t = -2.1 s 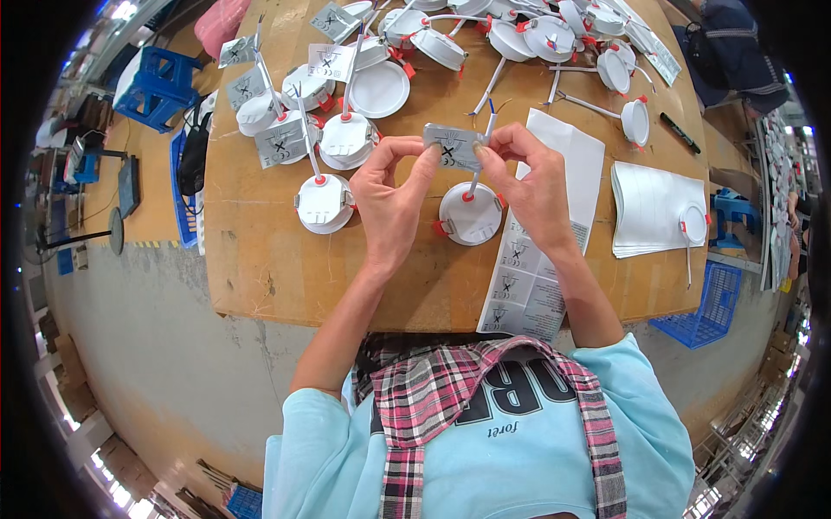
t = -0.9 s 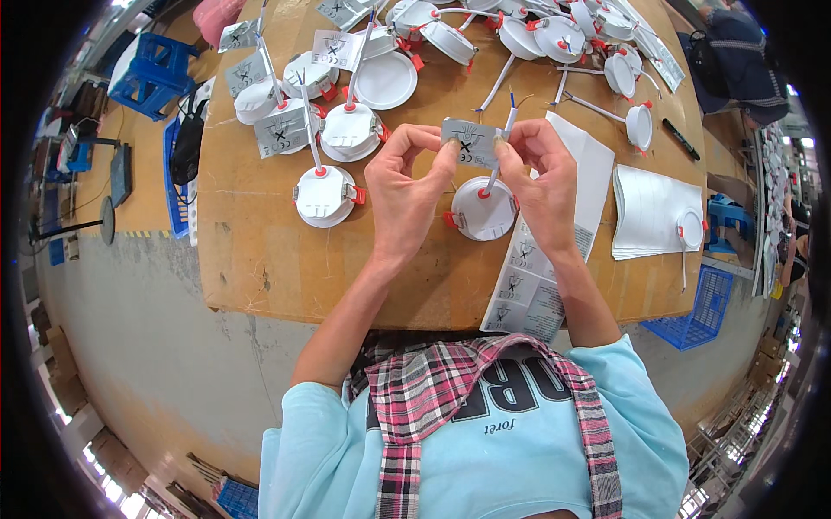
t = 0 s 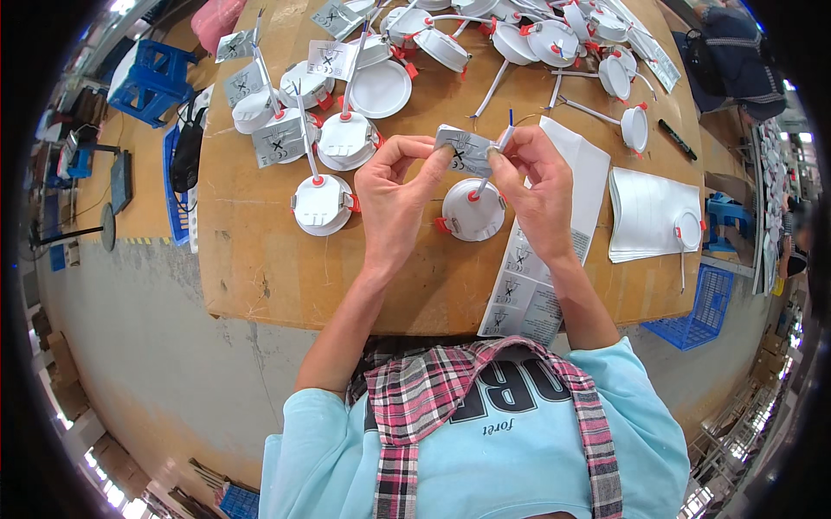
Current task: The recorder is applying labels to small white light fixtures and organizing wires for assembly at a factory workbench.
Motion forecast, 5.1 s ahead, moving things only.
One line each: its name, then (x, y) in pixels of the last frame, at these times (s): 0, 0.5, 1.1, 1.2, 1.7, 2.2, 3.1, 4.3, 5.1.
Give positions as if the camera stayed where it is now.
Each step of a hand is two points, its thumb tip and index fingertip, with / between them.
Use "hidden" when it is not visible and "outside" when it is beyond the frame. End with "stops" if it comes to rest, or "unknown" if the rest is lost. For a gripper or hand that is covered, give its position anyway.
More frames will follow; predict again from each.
white round light fixture with cable: (473, 210) (469, 211) (473, 215) (476, 216) (493, 213) (489, 218) (470, 224) (462, 235) (460, 192)
silver printed label: (464, 151) (459, 153) (471, 156) (472, 155) (475, 161) (482, 151) (462, 148) (453, 154) (472, 145)
left hand: (446, 154)/(438, 156) (443, 154)/(435, 155) (453, 162)/(445, 159) (451, 161)/(444, 159) (465, 156)/(451, 140) (420, 124)/(439, 133) (456, 150)/(462, 150) (451, 159)/(457, 152) (449, 174)/(426, 125)
right hand: (492, 158)/(497, 152) (489, 161)/(493, 147) (490, 156)/(488, 150) (492, 156)/(487, 150) (496, 155)/(487, 153) (505, 139)/(499, 152) (484, 141)/(479, 157) (476, 163)/(469, 163) (486, 158)/(487, 151)

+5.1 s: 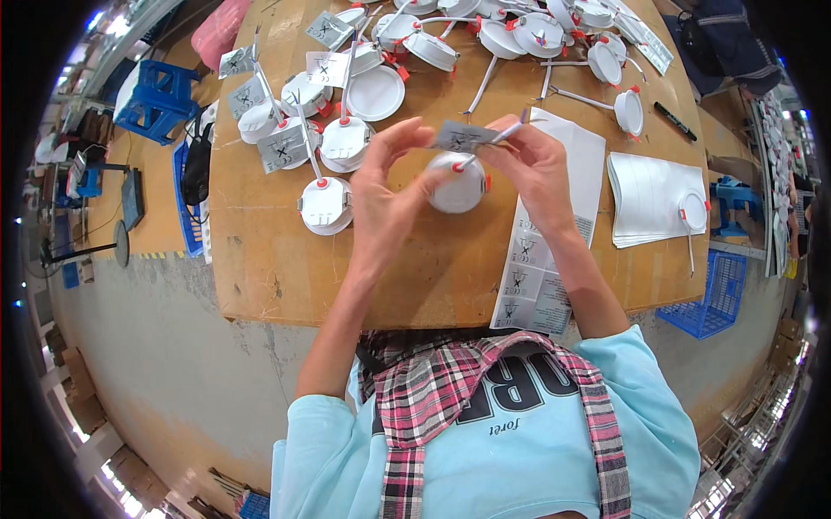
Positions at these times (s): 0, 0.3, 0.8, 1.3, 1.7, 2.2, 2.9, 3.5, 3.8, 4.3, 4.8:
white round light fixture with cable: (456, 183) (440, 145) (393, 146) (403, 194) (361, 173) (354, 173) stops
silver printed label: (464, 138) (428, 228) (411, 258) (407, 125) (350, 100) (335, 98) stops
label backing sheet: (539, 241) (539, 241) (539, 241) (539, 241) (539, 241) (559, 229) (550, 223) (532, 223) (526, 214) (526, 212) (530, 206)
silver printed label: hidden hidden hidden (542, 225) (542, 225) (542, 225) (541, 206) (528, 213) (525, 209) stops
left hand: (446, 168)/(420, 123) (437, 173)/(420, 134) (390, 165)/(376, 134) (444, 237)/(440, 206) (401, 188)/(403, 168) (521, 228)/(513, 180) (504, 193)/(494, 141) (506, 174)/(501, 149) (495, 179)/(501, 150) (502, 179)/(504, 153) (507, 179)/(507, 151)
right hand: (480, 150)/(481, 143) (466, 219)/(455, 211) (453, 232)/(440, 234) (440, 135)/(435, 127) (500, 123)/(495, 101) (559, 186)/(558, 169) (529, 199)/(537, 183) (526, 206)/(536, 194) (525, 201)/(535, 192) unknown

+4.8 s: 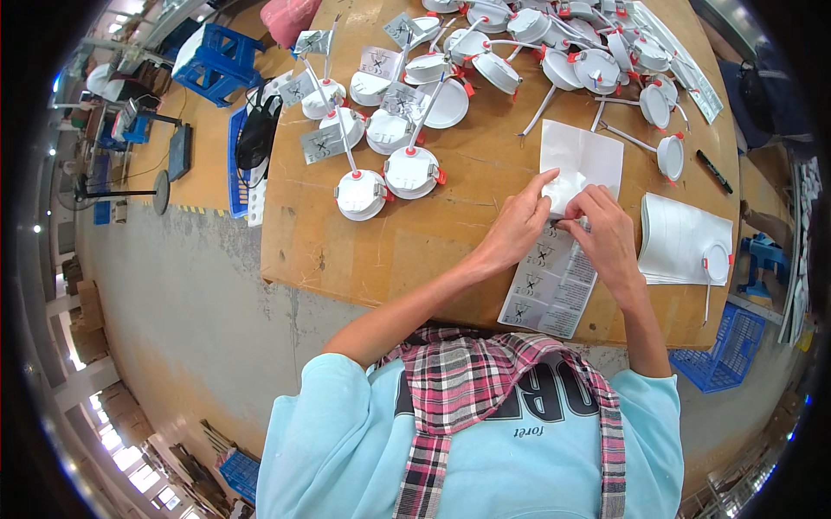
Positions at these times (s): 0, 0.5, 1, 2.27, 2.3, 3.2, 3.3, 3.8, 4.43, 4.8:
white round light fixture with cable: (412, 173) (412, 173) (417, 177) (416, 174) (415, 174) (426, 182) (425, 183) (423, 178) stops
silver printed label: (405, 103) (405, 103) (404, 106) (401, 111) (402, 110) (429, 119) stops
label backing sheet: (564, 230) (572, 231) (591, 221) stops
silver printed label: (564, 230) (586, 234) stops
left hand: (547, 201)/(552, 175) (521, 199)/(526, 161) (405, 90)/(395, 92) (403, 100)/(409, 111) (404, 100)/(409, 110) (424, 123)/(432, 121) (424, 122)/(432, 120) (425, 116)/(434, 124) (434, 123)/(441, 122) (437, 122)/(442, 119)
right hand: (566, 225)/(577, 215) (570, 226)/(577, 217) (435, 118)/(439, 121) (419, 116)/(419, 121) (419, 113)/(418, 121) (439, 108)/(449, 127) (438, 108)/(450, 127) (437, 107)/(443, 119) (445, 103)/(451, 116) (445, 103)/(450, 113)

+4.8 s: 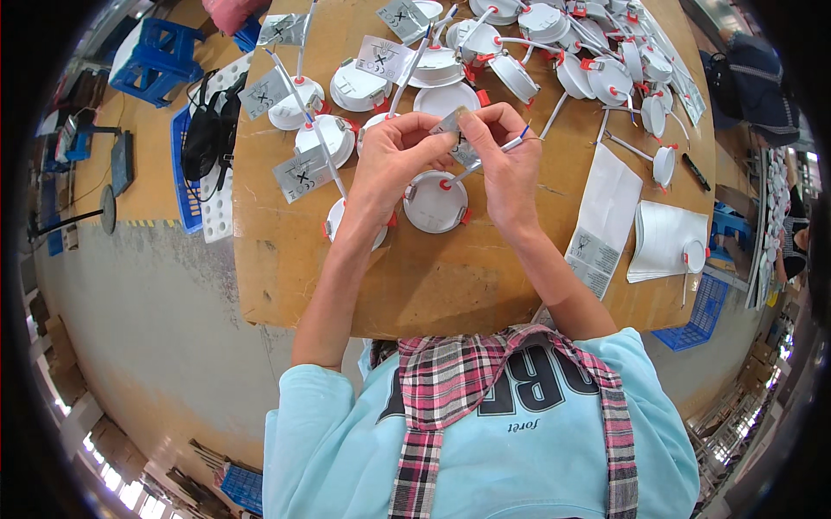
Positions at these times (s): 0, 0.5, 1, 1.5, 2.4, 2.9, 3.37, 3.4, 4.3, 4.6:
silver printed label: (454, 135) (453, 135) (453, 130) (457, 135) (456, 134) (456, 139) (454, 117) stops
white round light fixture with cable: (663, 165) (663, 165) (663, 165) (663, 165) (663, 165) (663, 165) (663, 165) (663, 165) (557, 176) (555, 168)
left hand: (451, 138)/(453, 131) (456, 150)/(460, 146) (456, 146)/(459, 143) (472, 156)/(473, 160) (461, 132)/(463, 139) (444, 123)/(448, 146) (466, 173)/(461, 129) (483, 191)/(484, 151) (556, 282)/(566, 259) (558, 279)/(568, 249)
right hand: (464, 116)/(467, 127) (463, 115)/(466, 125) (476, 110)/(474, 123) (484, 122)/(484, 140) (482, 129)/(491, 143) (479, 136)/(473, 148) (617, 194)/(626, 179) (624, 200)/(635, 184) (564, 181)/(585, 173) (578, 137)/(579, 124)

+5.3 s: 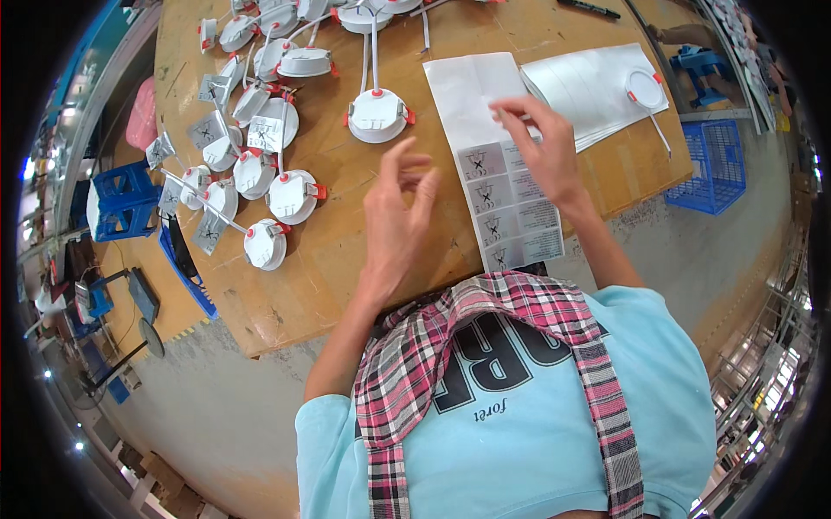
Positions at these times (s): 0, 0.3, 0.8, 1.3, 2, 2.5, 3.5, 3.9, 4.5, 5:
label backing sheet: (497, 166) (491, 167) (493, 171) (485, 154) (497, 171) stops
white round light fixture with cable: (377, 115) (377, 115) (377, 115) (377, 115) (377, 115) (377, 115) (377, 115) (404, 171) (380, 193) (380, 193)
silver printed label: (493, 158) (493, 158) (495, 166) (499, 169) (554, 107) (458, 118) (425, 118) (449, 123) (477, 149) (452, 170)
left hand: (436, 177)/(413, 144) (457, 142)/(442, 126) (460, 146)/(448, 116) (449, 140)/(442, 118) (481, 155)/(432, 110) (438, 122)/(437, 122) (427, 203)/(397, 171) (413, 199)/(426, 170) (391, 172)/(360, 129) (363, 174)/(343, 145)
right hand: (502, 114)/(497, 103) (504, 150)/(497, 142) (486, 160)/(489, 148) (494, 165)/(503, 159) (550, 87)/(549, 82) (490, 110)/(488, 106) (451, 102)/(446, 100) (467, 111)/(456, 102) (473, 131)/(448, 94) (483, 142)/(457, 105)

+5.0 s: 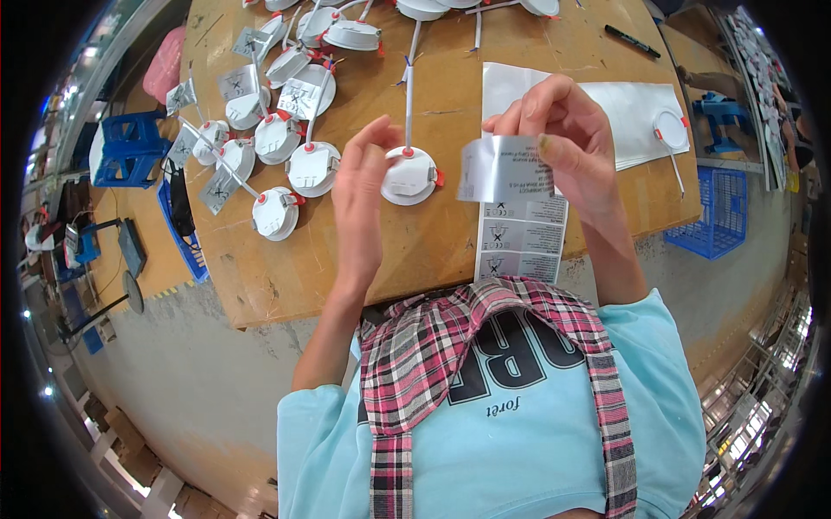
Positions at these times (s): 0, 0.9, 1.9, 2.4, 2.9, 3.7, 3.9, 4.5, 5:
silver printed label: (504, 169) (445, 151) (418, 119) (418, 116) (418, 111) (420, 112) (417, 112) (419, 116) (424, 121)
left hand: (404, 155)/(382, 124) (396, 143)/(386, 146) (387, 109)/(389, 111) (386, 104)/(388, 105) (386, 99)/(390, 101) (386, 100)/(393, 100) (401, 110)/(393, 104) (409, 121)/(396, 104) (413, 117)/(404, 105)
right hand: (537, 149)/(520, 108) (476, 146)/(474, 134) (439, 112)/(442, 117) (437, 109)/(442, 116) (437, 106)/(441, 110) (438, 114)/(441, 110) (440, 122)/(443, 109) (461, 102)/(458, 91) (427, 94)/(434, 97)

